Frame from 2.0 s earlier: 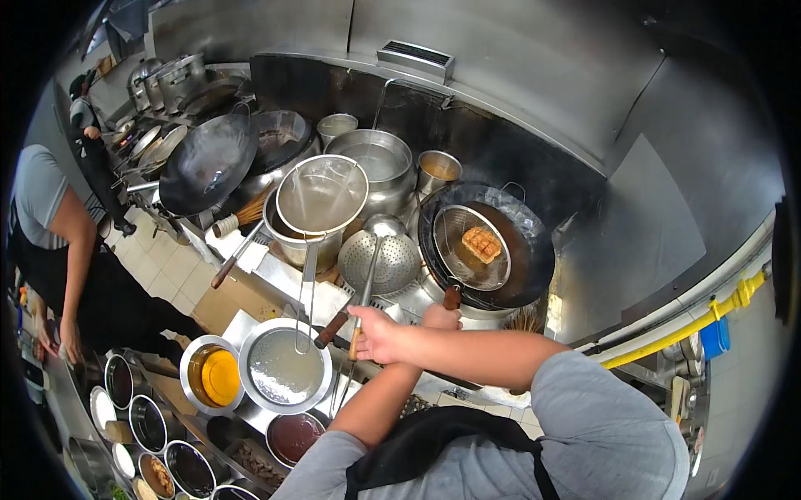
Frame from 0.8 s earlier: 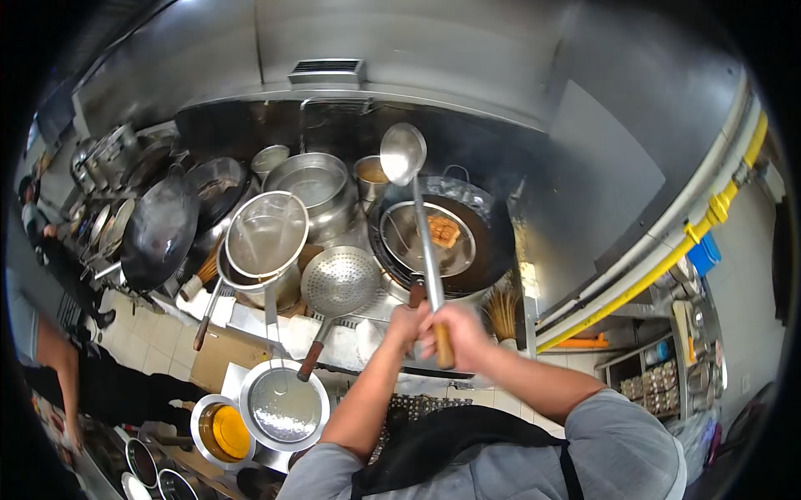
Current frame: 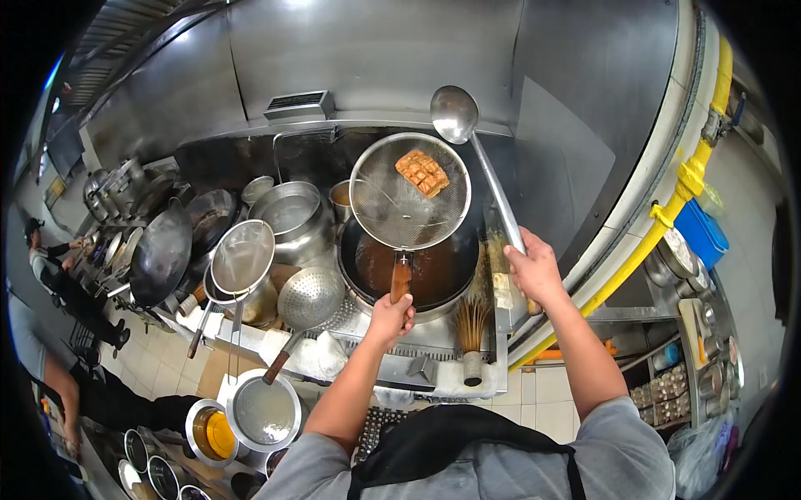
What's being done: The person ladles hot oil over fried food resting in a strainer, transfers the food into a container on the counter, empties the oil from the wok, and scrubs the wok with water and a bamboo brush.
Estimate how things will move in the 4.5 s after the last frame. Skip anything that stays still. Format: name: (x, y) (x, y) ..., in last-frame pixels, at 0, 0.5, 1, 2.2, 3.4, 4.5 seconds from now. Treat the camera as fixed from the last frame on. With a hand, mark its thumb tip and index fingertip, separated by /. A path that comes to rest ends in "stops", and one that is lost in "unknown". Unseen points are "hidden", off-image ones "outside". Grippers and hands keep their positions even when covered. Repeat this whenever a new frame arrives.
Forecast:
long steel ladle with wooden grip: (454, 115) (457, 170) (421, 210) (419, 182) (333, 217) (383, 245)
wire mesh strainer with brown wooden handle: (409, 194) (411, 220) (414, 243) (396, 234) (227, 258) (233, 251)
golden fried food piece: (422, 174) (414, 216) (421, 225) (386, 234) (319, 229) (366, 258)
left hand: (408, 295)/(407, 301) (407, 303)/(404, 308) (399, 311)/(397, 317) (397, 323)/(395, 327) (216, 329)/(221, 338) (277, 269)/(262, 260)
right hand: (509, 250)/(508, 233) (523, 288)/(520, 278) (489, 310)/(489, 301) (495, 287)/(498, 264) (427, 310)/(421, 308) (470, 369)/(462, 367)

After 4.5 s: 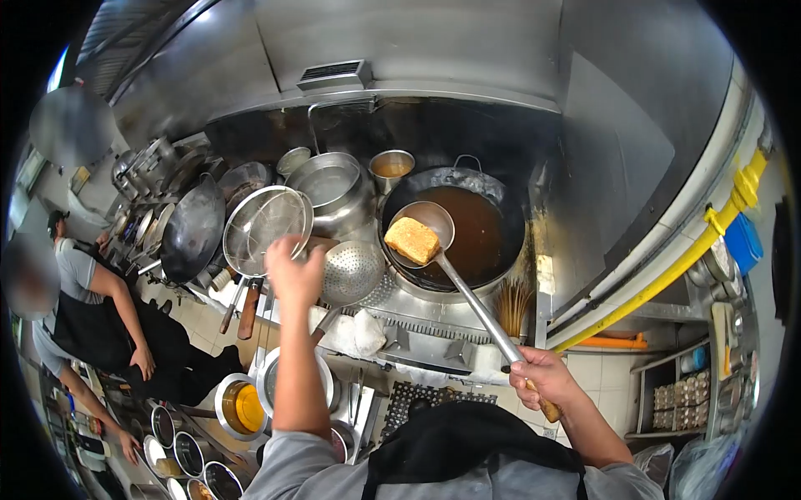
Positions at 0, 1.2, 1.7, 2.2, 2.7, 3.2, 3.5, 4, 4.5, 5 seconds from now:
long steel ladle with wooden grip: (431, 226) (351, 168) (479, 230) (472, 191) (459, 176) (460, 172) (453, 176) (473, 230) (470, 193) (465, 178)
wire mesh strainer with brown wooden handle: (267, 231) (253, 230) (368, 206) (412, 225) (428, 217) (429, 218) (427, 221) (396, 210) (423, 222) (436, 222)
golden fried food piece: (412, 240) (245, 224) (364, 201) (408, 220) (425, 212) (424, 216) (424, 216) (392, 206) (418, 217) (431, 218)
left hand: (315, 250)/(298, 240) (266, 302)/(266, 304) (361, 285)/(360, 287) (399, 288)/(399, 293) (418, 272)/(417, 275) (417, 275)/(417, 278) (414, 280)/(415, 283) (393, 285)/(394, 288) (409, 286)/(412, 288) (421, 286)/(424, 287)
right hand: (514, 366)/(506, 362) (420, 273)/(418, 260) (516, 282)/(517, 289) (540, 240)/(535, 250) (515, 215)/(519, 226) (514, 226)/(520, 233) (508, 252)/(511, 255) (516, 278)/(519, 285) (537, 239)/(538, 249) (518, 221)/(519, 230)

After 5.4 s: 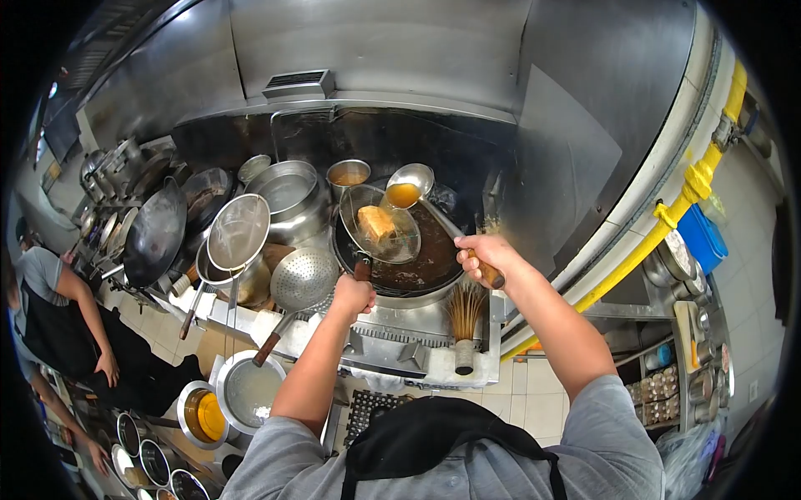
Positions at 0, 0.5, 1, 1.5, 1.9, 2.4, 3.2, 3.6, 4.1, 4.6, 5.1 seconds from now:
long steel ladle with wooden grip: (411, 186) (438, 195) (422, 229) (422, 187) (418, 188) (411, 178) (424, 236) (421, 205) (420, 193) (418, 187) (418, 186)
wire mesh strainer with brown wooden handle: (379, 226) (371, 225) (357, 221) (388, 227) (384, 226) (385, 224) (355, 218) (378, 228) stops
golden fried food piece: (376, 222) (368, 220) (352, 216) (386, 222) (381, 221) (380, 220) (350, 213) (374, 223) stops
left hand: (368, 287)/(370, 290) (361, 288)/(361, 290) (352, 288)/(352, 290) (375, 291)/(376, 293) (373, 288)/(374, 290) (374, 285)/(374, 287) (350, 287)/(349, 289) (370, 293)/(370, 293) (375, 292)/(377, 294) (376, 290)/(378, 292) (371, 291)/(371, 293)
right hand: (459, 239)/(464, 246) (467, 268)/(476, 268) (479, 266)/(476, 275) (475, 230)/(477, 239) (466, 231)/(467, 240) (456, 239)/(460, 245) (474, 271)/(471, 279) (481, 250)/(480, 260) (472, 234)/(473, 244) (467, 234)/(470, 243) (463, 256)/(464, 261)

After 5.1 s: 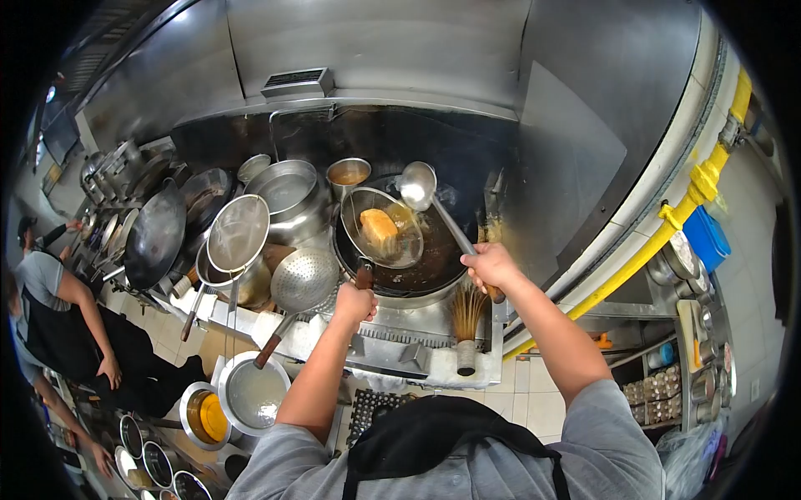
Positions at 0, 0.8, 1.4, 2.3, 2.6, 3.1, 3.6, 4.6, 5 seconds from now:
long steel ladle with wooden grip: (418, 186) (420, 214) (410, 186) (406, 189) (426, 194) (417, 243) (419, 205) (402, 183) (421, 190)
wire mesh strainer with brown wooden handle: (382, 230) (367, 226) (386, 233) (385, 231) (371, 228) (349, 208) (379, 224) (379, 225) (373, 225)
golden fried food piece: (378, 225) (362, 221) (382, 229) (382, 226) (367, 223) (345, 202) (375, 218) stops
left hand: (371, 293)/(372, 295) (361, 293)/(361, 298) (376, 299)/(376, 300) (376, 295)/(376, 296) (361, 300)/(361, 301) (345, 292)/(342, 292) (367, 298)/(365, 297) stops
right hand: (464, 257)/(466, 262) (487, 257)/(483, 266) (464, 228)/(468, 237) (458, 254)/(462, 259) (466, 269)/(474, 265) (477, 281)/(474, 290) (485, 253)/(483, 262) (455, 246)/(460, 251) (464, 268)/(470, 269)

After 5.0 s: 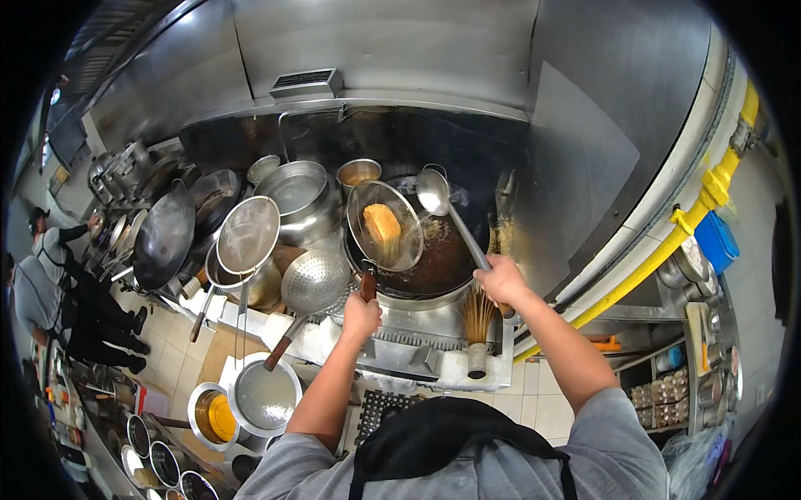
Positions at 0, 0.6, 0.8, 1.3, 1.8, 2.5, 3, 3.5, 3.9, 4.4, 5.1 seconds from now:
long steel ladle with wooden grip: (433, 192) (436, 235) (436, 214) (436, 185) (429, 189) (427, 185) (445, 193) (431, 243) (428, 214) (423, 187) (419, 190)
wire mesh strainer with brown wooden handle: (384, 227) (372, 226) (385, 233) (399, 236) (395, 233) (395, 232) (389, 226) (364, 210) (382, 223) (396, 227) (396, 231)
golden fried food piece: (382, 222) (367, 221) (382, 228) (396, 231) (392, 229) (393, 228) (386, 221) (360, 203) (379, 218) (392, 223) (393, 226)
left hand: (376, 300)/(373, 300) (364, 298)/(360, 299) (375, 303)/(375, 304) (386, 304)/(385, 304) (384, 301)/(384, 301) (387, 300)/(385, 299) (379, 302)/(377, 301) (361, 289)/(357, 287) (375, 296)/(372, 295) (384, 296)/(383, 298) (385, 300)/(384, 300)
right hand: (476, 272)/(482, 272) (500, 278)/(496, 287) (506, 263)/(504, 272) (495, 226)/(496, 235) (489, 232)/(491, 242) (480, 240)/(486, 247) (480, 267)/(489, 265) (489, 280)/(484, 290) (498, 260)/(495, 269) (482, 233)/(486, 242) (472, 253)/(476, 256)

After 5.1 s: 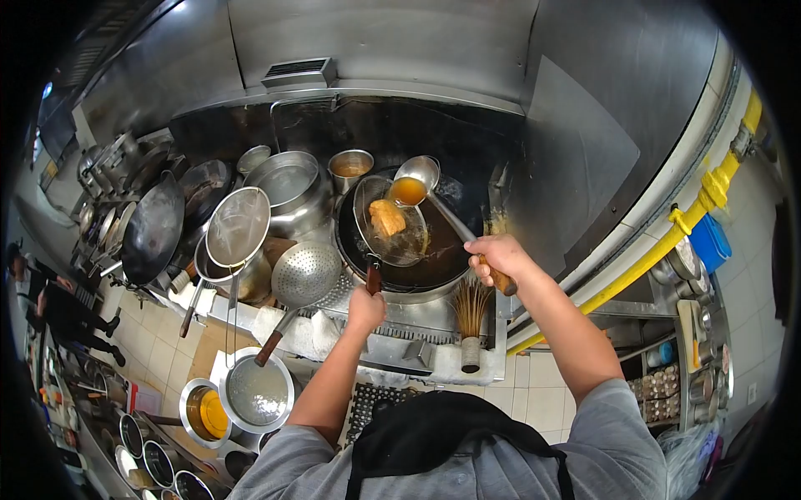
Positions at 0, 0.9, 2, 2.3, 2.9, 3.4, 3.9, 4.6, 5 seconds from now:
long steel ladle with wooden grip: (416, 181) (432, 221) (415, 178) (451, 200) (429, 213) (423, 180) (413, 182) (432, 232) (428, 205)
wire mesh strainer with brown wooden handle: (390, 222) (372, 219) (390, 227) (379, 219) (373, 221) (390, 225) (385, 227) (365, 203) (381, 217)
golden fried food piece: (387, 217) (365, 214) (386, 222) (376, 216) (369, 216) (386, 220) (383, 222) (362, 197) (377, 211)
left hand: (379, 293)/(377, 294) (364, 293)/(360, 291) (382, 296)/(382, 296) (371, 295)/(368, 295) (365, 295)/(362, 293) (380, 297)/(377, 296) (376, 297)/(374, 295) (354, 289)/(350, 286) (368, 292)/(365, 292)
right hand: (469, 246)/(473, 250) (499, 268)/(496, 277) (469, 260)/(471, 263) (481, 270)/(490, 270) (494, 261)/(491, 270) (475, 233)/(479, 241) (466, 254)/(469, 258) (482, 274)/(479, 281) (494, 254)/(492, 264)

